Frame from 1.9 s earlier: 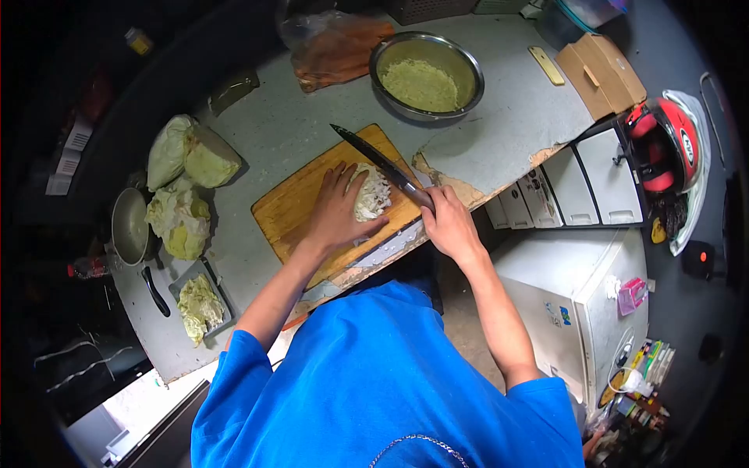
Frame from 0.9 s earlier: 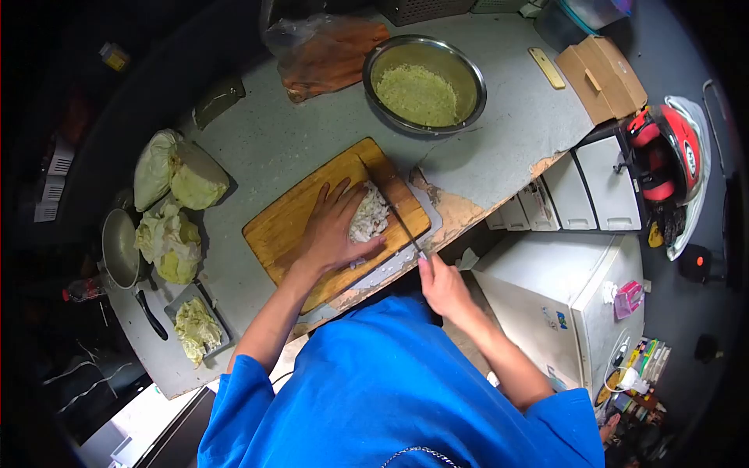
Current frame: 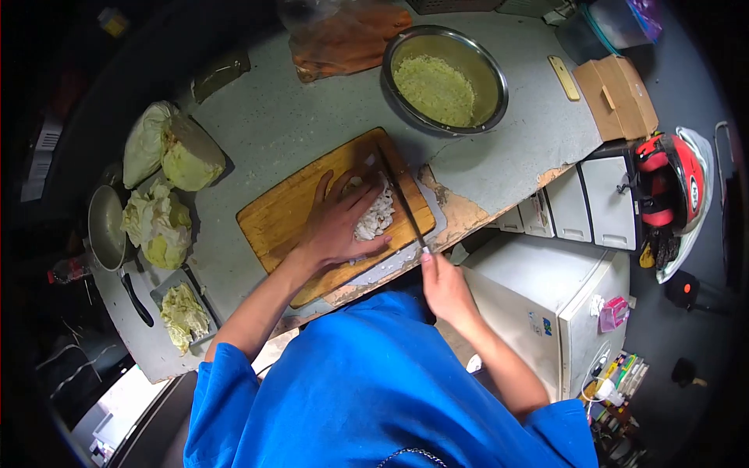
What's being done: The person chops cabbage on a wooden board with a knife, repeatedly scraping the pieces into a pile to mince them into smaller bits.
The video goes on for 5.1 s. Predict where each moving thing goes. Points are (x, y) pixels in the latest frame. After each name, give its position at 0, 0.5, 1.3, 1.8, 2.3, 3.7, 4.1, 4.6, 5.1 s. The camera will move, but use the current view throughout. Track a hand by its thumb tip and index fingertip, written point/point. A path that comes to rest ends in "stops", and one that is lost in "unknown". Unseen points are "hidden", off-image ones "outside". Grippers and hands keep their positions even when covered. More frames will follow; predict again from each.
kitchen knife with dark blade: (407, 212) (411, 209) (412, 219) (412, 219) (404, 224) (405, 227) (400, 228) (405, 227) (400, 224)
left hand: (385, 239)/(381, 185) (376, 192)/(369, 160) (391, 218)/(390, 189) (382, 201)/(382, 191) (378, 204)/(383, 197) (379, 200)/(367, 185) (376, 199)/(360, 196) (373, 200)/(359, 192) (364, 220)/(355, 187)
right hand: (425, 254)/(426, 265) (429, 254)/(432, 270) (433, 260)/(433, 273) (432, 262)/(433, 279) (419, 267)/(421, 282) (426, 267)/(421, 284) (418, 273)/(417, 289) (424, 270)/(423, 288) (421, 269)/(419, 279)

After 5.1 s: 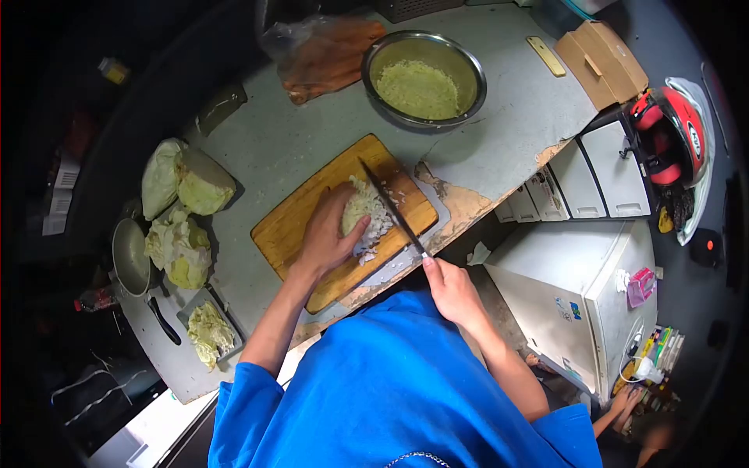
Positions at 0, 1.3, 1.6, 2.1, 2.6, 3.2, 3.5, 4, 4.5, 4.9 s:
kitchen knife with dark blade: (400, 219) (400, 229) (390, 234) (402, 221) (414, 189) (410, 181) (408, 181) (405, 189) (407, 228) (402, 252)
left hand: (365, 219)/(353, 191) (307, 227)/(306, 216) (401, 255)/(407, 252) (357, 235)/(355, 227) (359, 223)/(349, 214) (347, 254)/(342, 253) (329, 239)/(322, 231) (362, 270)/(354, 271) (361, 278)/(349, 278) (343, 293)/(328, 287)
right hand: (425, 258)/(428, 271) (429, 259)/(424, 293) (424, 267)/(419, 302) (437, 261)/(445, 285) (458, 214)/(473, 226) (457, 192)/(475, 201) (460, 188)/(476, 192) (458, 191)/(476, 194) (461, 217)/(473, 211) (453, 235)/(452, 226)

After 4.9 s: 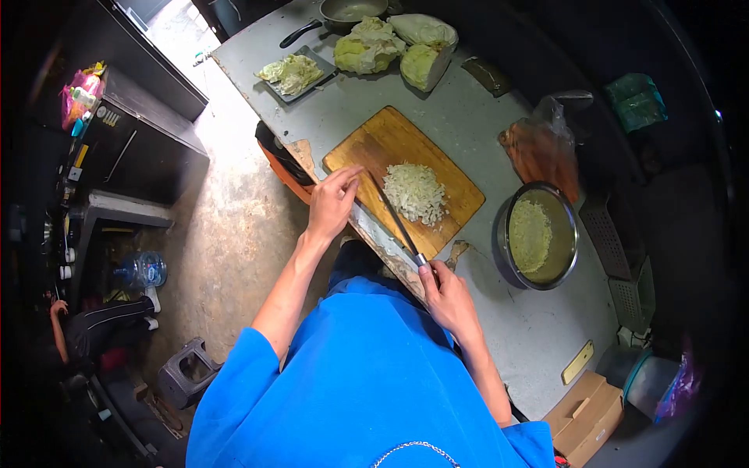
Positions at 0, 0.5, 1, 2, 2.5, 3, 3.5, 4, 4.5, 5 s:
left hand: (354, 182)/(357, 170) (358, 196)/(374, 176) (362, 200)/(377, 181) (362, 202)/(375, 183) (360, 201)/(372, 183) (361, 199)/(379, 182) stops
right hand: (423, 267)/(426, 271) (414, 263)/(410, 234) (416, 264)/(413, 242) (424, 261)/(420, 241) (420, 263)/(412, 238) (419, 267)/(414, 239) (428, 262)/(421, 235) (425, 259)/(418, 235) (430, 259)/(423, 236) (433, 260)/(425, 238)

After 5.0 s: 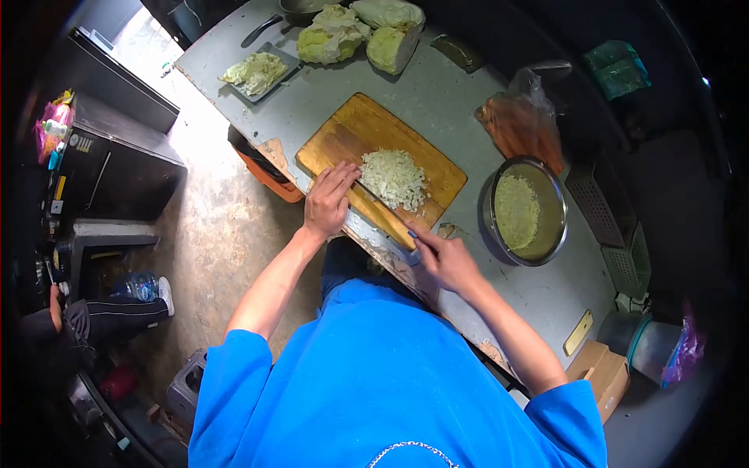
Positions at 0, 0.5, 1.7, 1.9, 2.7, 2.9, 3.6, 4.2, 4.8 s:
right hand: (419, 248)/(408, 226) (416, 245)/(406, 221) (432, 249)/(428, 224) (422, 253)/(413, 226) (423, 247)/(417, 224) (421, 248)/(416, 228) (424, 244)/(420, 227) (431, 247)/(426, 226) (420, 250)/(417, 230)

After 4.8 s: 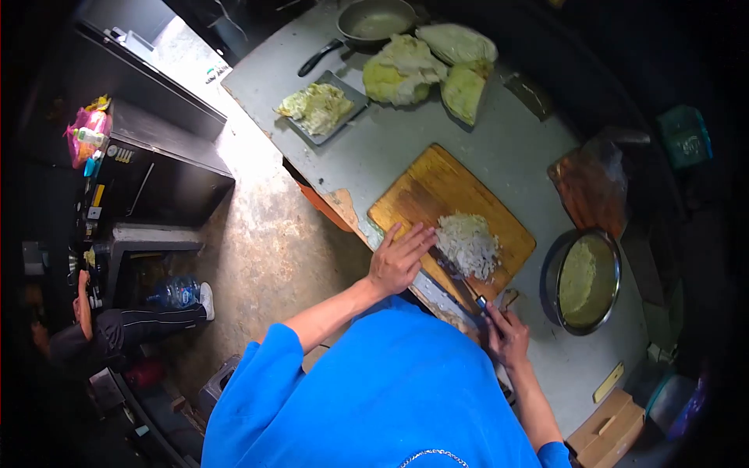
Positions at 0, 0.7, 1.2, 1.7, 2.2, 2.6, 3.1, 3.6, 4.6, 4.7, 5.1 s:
kitchen knife with dark blade: (465, 282) (469, 278) (479, 272) (465, 275) (464, 278) (469, 277) (469, 276) (470, 275) (473, 279) stops
left hand: (413, 258)/(433, 237) (417, 254)/(437, 231) (419, 242)/(436, 220) (418, 244)/(440, 227) stops
right hand: (486, 319)/(487, 303) (494, 314)/(494, 294) (507, 313)/(503, 289) (485, 317)/(486, 294) (484, 320)/(484, 298) (490, 316)/(491, 296) (490, 313)/(491, 292) (493, 316)/(492, 294) (497, 322)/(499, 298) (498, 324)/(498, 299) (502, 319)/(504, 294)

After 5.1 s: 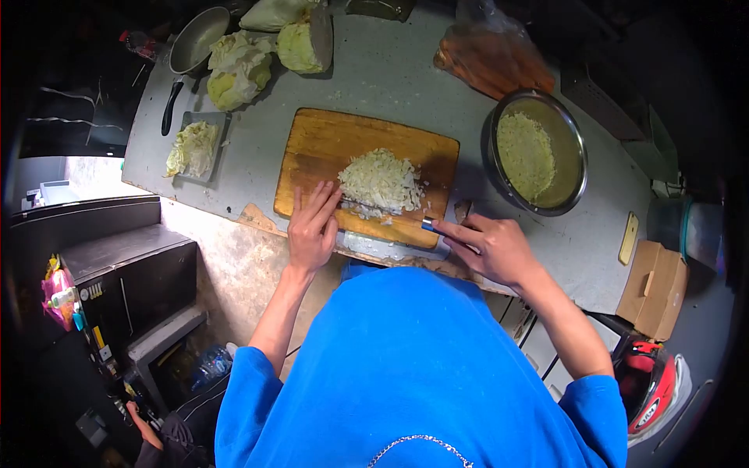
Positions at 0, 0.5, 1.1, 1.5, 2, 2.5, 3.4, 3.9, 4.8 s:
kitchen knife with dark blade: (397, 215) (398, 223) (398, 221) (379, 226) (389, 219) (389, 216) (393, 212) (394, 204) (393, 201)
left hand: (329, 215)/(338, 189) (336, 220)/(341, 196) (333, 228)/(326, 202) (338, 217)/(329, 194) (333, 217)/(331, 193) (329, 213)/(331, 189) (334, 212)/(336, 188) (335, 209)/(336, 184) (337, 207)/(336, 180)
right hand: (451, 244)/(435, 217) (439, 252)/(422, 228) (443, 250)/(425, 233) (420, 248)/(406, 222) (439, 239)/(425, 217) (439, 242)/(418, 220) (444, 238)/(421, 214) (443, 227)/(424, 204) (443, 222)/(427, 202)

